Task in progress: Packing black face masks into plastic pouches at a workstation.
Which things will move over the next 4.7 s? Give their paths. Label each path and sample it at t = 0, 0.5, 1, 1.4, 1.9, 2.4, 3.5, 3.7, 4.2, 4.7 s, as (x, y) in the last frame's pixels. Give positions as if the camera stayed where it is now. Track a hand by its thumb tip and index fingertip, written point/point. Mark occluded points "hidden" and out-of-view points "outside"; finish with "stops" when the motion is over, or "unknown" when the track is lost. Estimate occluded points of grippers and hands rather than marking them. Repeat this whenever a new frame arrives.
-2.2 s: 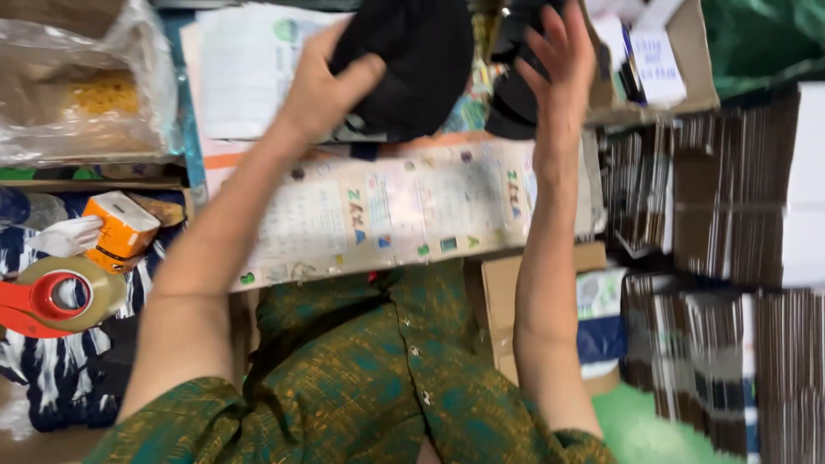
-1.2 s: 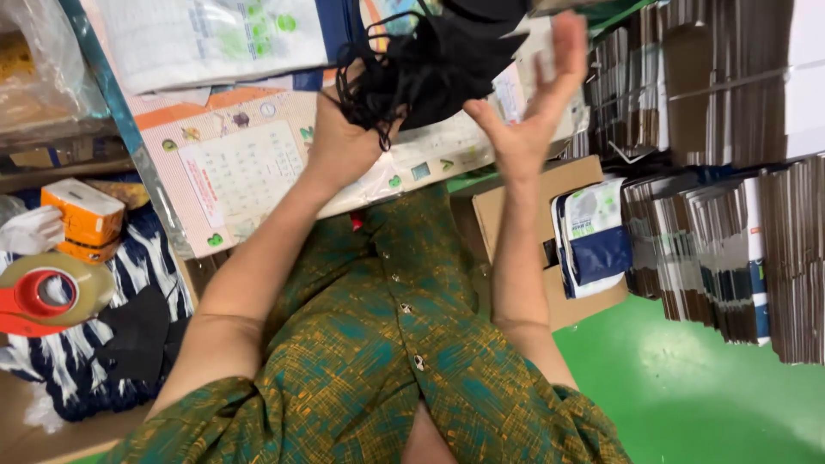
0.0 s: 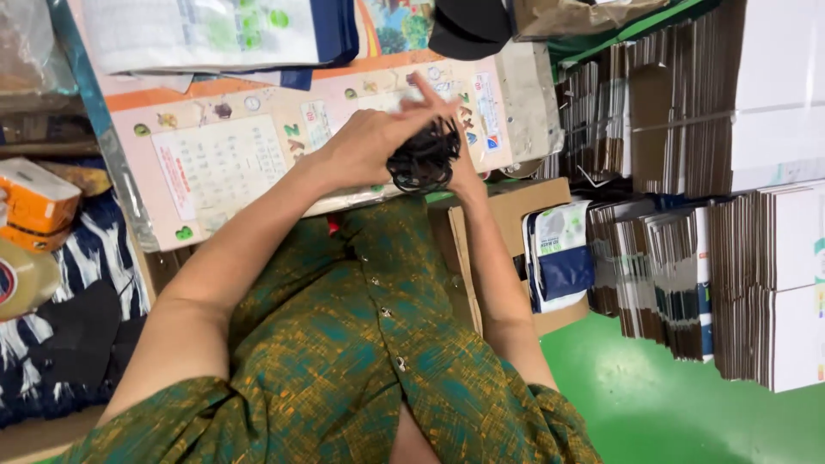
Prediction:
stack of black face masks: (424, 155) (453, 79) (438, 54) (397, 54) (441, 98) hidden hidden hidden hidden hidden
white and navy plastic mask pouch: (226, 31) (226, 31) outside (472, 63) (546, 217) (550, 228) outside hidden hidden hidden
left hand: (413, 165)/(453, 97) outside outside (385, 48)/outside (393, 93)/outside (388, 81)/(402, 54) (369, 44)/outside (284, 25)/outside (174, 132)/(171, 128) (83, 214)/(13, 260)
right hand: (403, 153)/(420, 82) (433, 99)/(448, 77) (418, 104)/(428, 81) (425, 91)/(441, 46) (427, 147)/(428, 120) (454, 136)/(457, 110) (545, 29)/(542, 26) outside (424, 93)/(417, 97) (395, 104)/(392, 109)

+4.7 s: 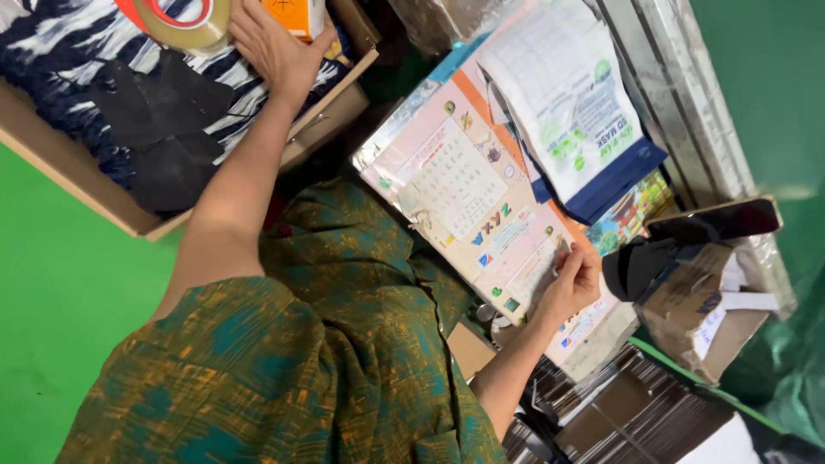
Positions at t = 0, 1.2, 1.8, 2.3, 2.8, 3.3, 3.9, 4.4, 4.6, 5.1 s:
overripe spotted banana: (334, 45) outside outside (576, 267) (566, 288) (566, 290) (561, 281) (597, 267) (600, 269) (608, 312)
left hand: (327, 26)/outside outside outside (567, 283)/(615, 260) (555, 300)/(604, 289) (532, 278)/(585, 274) (572, 291)/(603, 254) (598, 311)/(631, 272) (605, 310)/(644, 262) (591, 335)/(646, 317)
right hand: (581, 249)/(572, 246) (657, 248)/(656, 259) (706, 255)/(708, 256) (605, 288)/(621, 272) (583, 314)/(600, 299) (589, 322)/(607, 313) (598, 283)/(605, 267) (612, 319)/(617, 303) (602, 333)/(609, 318) (657, 344)/(673, 337)

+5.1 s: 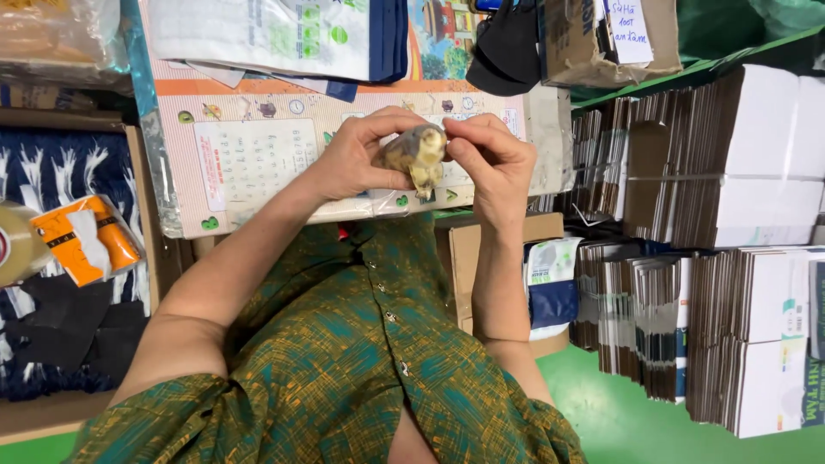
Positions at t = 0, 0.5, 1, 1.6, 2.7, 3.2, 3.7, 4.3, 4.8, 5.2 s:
overripe spotted banana: (416, 155) (417, 161) (418, 162) (430, 146) (432, 220) (474, 117) (489, 124) (504, 124) (521, 116) (539, 101)
left hand: (414, 188)/(431, 130) (408, 193)/(442, 142) (413, 189)/(439, 137) (411, 158)/(446, 115) (397, 232)/(451, 205) (472, 144)/(465, 105) (484, 143)/(472, 114) (501, 143)/(487, 110) (512, 133)/(500, 106) (513, 118)/(507, 109)
right hand: (451, 142)/(450, 124) (452, 152)/(454, 144) (465, 142)/(459, 144) (528, 123)/(514, 99) (485, 176)/(476, 181) (521, 170)/(541, 168) (504, 148)/(517, 140) (519, 143)/(532, 141) (509, 172)/(519, 174) (529, 140)/(558, 135)

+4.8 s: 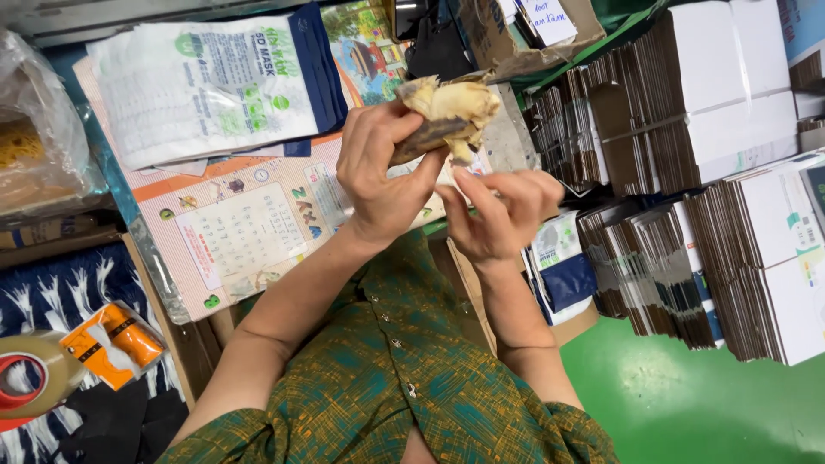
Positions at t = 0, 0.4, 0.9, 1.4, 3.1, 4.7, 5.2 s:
overripe spotted banana: (442, 119) (451, 102) (465, 107) (476, 105) (571, 412) (440, 165) (465, 115)
left hand: (443, 135)/(416, 117) (437, 122)/(422, 118) (450, 125)/(429, 124) (459, 124)/(439, 109) unknown
right hand: (450, 172)/(455, 172) (456, 138)/(473, 128) (467, 145)/(474, 136) (453, 155)/(470, 155) outside (447, 195)/(462, 145) (476, 139)/(481, 97)

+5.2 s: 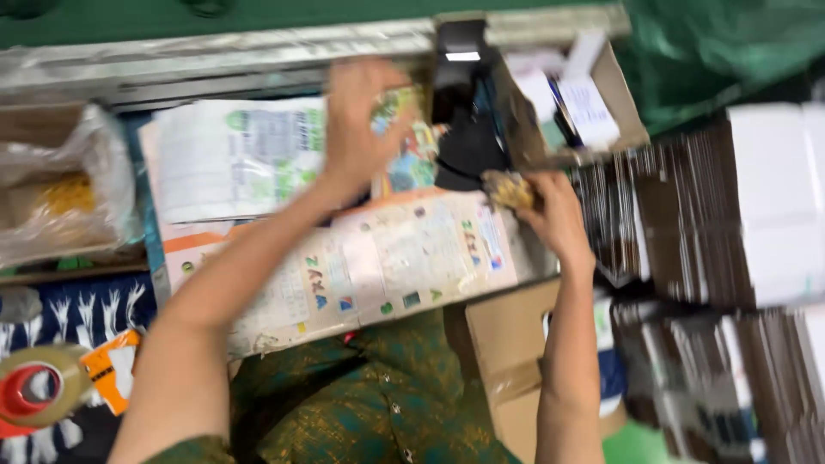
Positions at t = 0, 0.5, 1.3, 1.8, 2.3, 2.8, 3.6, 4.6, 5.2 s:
overripe spotted banana: (511, 191) (511, 192) (540, 184) stops
stack of black face masks: (206, 6) outside (488, 222) (425, 177) (374, 228) (373, 221) (420, 261) (447, 181) hidden
white and navy plastic mask pouch: (251, 157) (251, 157) (251, 157) (251, 157) (251, 157) (251, 157) (251, 157) (351, 139) (385, 204)
left hand: (410, 115)/(398, 85) outside (401, 224)/(405, 175) (401, 250)/(405, 190) (388, 255)/(373, 206) (401, 255)/(363, 190) (424, 278)/(443, 227) (394, 146)/(393, 140) (440, 241)/(446, 198)
right hand: (520, 214)/(527, 176) (519, 203)/(544, 178) (502, 244)/(511, 201) (467, 204)/(481, 180) (400, 249)/(406, 221) (393, 253)/(396, 216) (413, 262)/(426, 220) (432, 200)/(445, 174) (438, 251)/(442, 242)

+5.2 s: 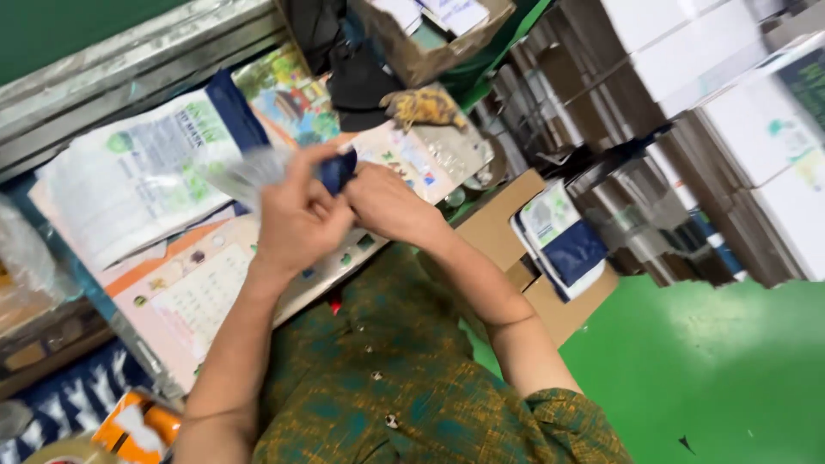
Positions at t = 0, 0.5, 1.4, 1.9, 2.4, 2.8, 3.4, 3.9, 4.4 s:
white and navy plastic mask pouch: (284, 178) (332, 215) (318, 187) hidden hidden hidden hidden hidden hidden
stack of black face masks: hidden hidden outside outside (151, 107) (252, 134) (300, 155) (327, 201) (296, 222)
left hand: (340, 194)/(324, 148) (352, 195)/(347, 157) (311, 147)/(307, 131) (180, 17)/outside unknown
right hand: (353, 203)/(355, 193) (382, 193)/(370, 177) (379, 154)/(390, 148) outside (365, 73)/(371, 59) (307, 107)/(288, 47) (356, 157)/(376, 110) (356, 202)/(342, 163) (301, 48)/(316, 51)

